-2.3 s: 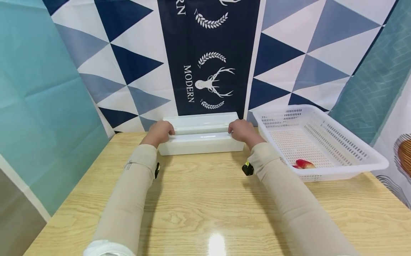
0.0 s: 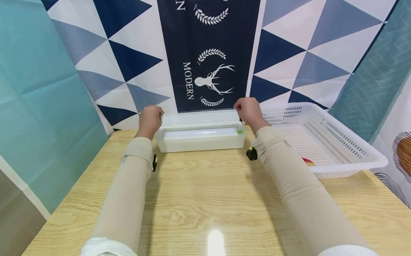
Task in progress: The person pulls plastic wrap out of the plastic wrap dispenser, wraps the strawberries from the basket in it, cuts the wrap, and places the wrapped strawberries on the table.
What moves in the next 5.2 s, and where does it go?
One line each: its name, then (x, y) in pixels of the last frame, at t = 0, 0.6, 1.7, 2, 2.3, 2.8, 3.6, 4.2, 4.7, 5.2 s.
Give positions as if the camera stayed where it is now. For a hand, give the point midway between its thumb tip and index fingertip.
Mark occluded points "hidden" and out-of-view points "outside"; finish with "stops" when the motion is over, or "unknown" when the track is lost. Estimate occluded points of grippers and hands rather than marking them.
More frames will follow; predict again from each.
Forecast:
clear plastic wrap sheet: (200, 121) (200, 117) (200, 113) (199, 110) (199, 107) (199, 105) (197, 100) (196, 97) (194, 94) (194, 91)
left hand: (167, 114) (165, 110) (160, 99) (159, 94) (158, 89) (155, 83) (152, 72) (147, 64) (145, 59) (140, 53)
right hand: (244, 108) (245, 103) (248, 91) (248, 87) (248, 83) (249, 76) (250, 65) (250, 57) (251, 53) (252, 45)

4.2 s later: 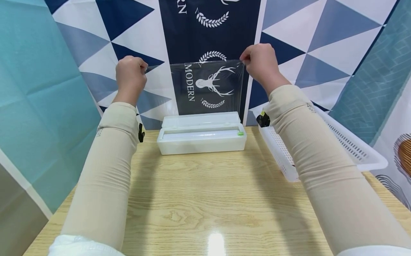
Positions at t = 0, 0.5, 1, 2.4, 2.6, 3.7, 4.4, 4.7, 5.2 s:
clear plastic wrap sheet: (198, 98) (197, 95) (196, 92) (194, 98) (197, 109) (204, 171) (204, 174) stops
left hand: (150, 66) (148, 61) (143, 55) (136, 75) (133, 101) (168, 201) (160, 220) (159, 221) (189, 200)
right hand: (251, 58) (252, 54) (253, 46) (260, 67) (266, 86) (264, 200) (265, 216) (265, 218) (261, 206)

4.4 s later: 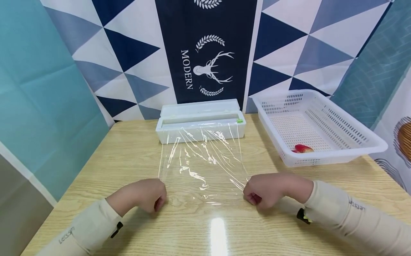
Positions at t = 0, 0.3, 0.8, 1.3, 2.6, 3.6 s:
left hand: (160, 211) (159, 212) (188, 190) (213, 183) (227, 185) (226, 186)
right hand: (267, 204) (267, 206) (263, 195) (254, 179) (287, 142) (297, 128)

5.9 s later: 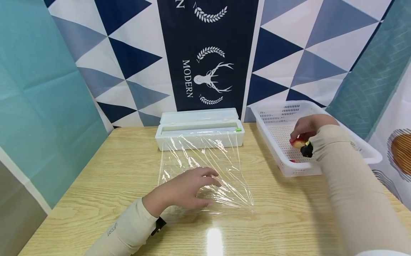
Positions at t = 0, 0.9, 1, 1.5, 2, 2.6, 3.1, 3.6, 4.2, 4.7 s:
red strawberry with green leaves: (299, 143) (301, 137) (298, 136) (263, 147) (232, 175) (211, 190) (201, 190) stops
right hand: (298, 142) (297, 137) (295, 137) (270, 152) (241, 177) (218, 193) (208, 194) (205, 195) (220, 189) (256, 215)

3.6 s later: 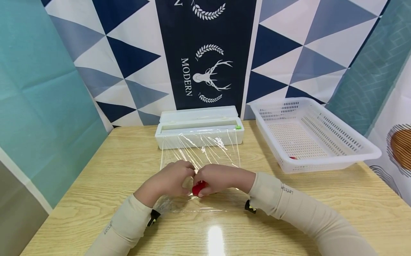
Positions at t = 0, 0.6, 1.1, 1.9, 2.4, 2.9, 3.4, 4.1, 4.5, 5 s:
left hand: (198, 186) (198, 186) (176, 216) (162, 208) (167, 191) (172, 189) (168, 193) (202, 192) (203, 193) (203, 188)
right hand: (206, 194) (221, 187) (257, 212) (259, 203) (257, 187) (254, 184) (255, 185) (220, 191) (216, 193) (213, 189)

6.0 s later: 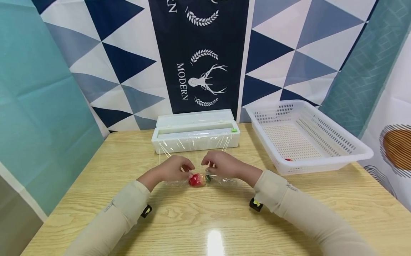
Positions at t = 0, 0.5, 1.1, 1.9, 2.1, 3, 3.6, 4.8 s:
red strawberry with green leaves: (198, 180) (198, 180) (199, 170) (198, 163) stops
left hand: (199, 175) (198, 182) (197, 170) (192, 164) (191, 164) (171, 169) (168, 168) (212, 143)
right hand: (211, 170) (214, 183) (212, 167) (213, 159) (217, 158) (235, 158) (240, 160) (246, 128)

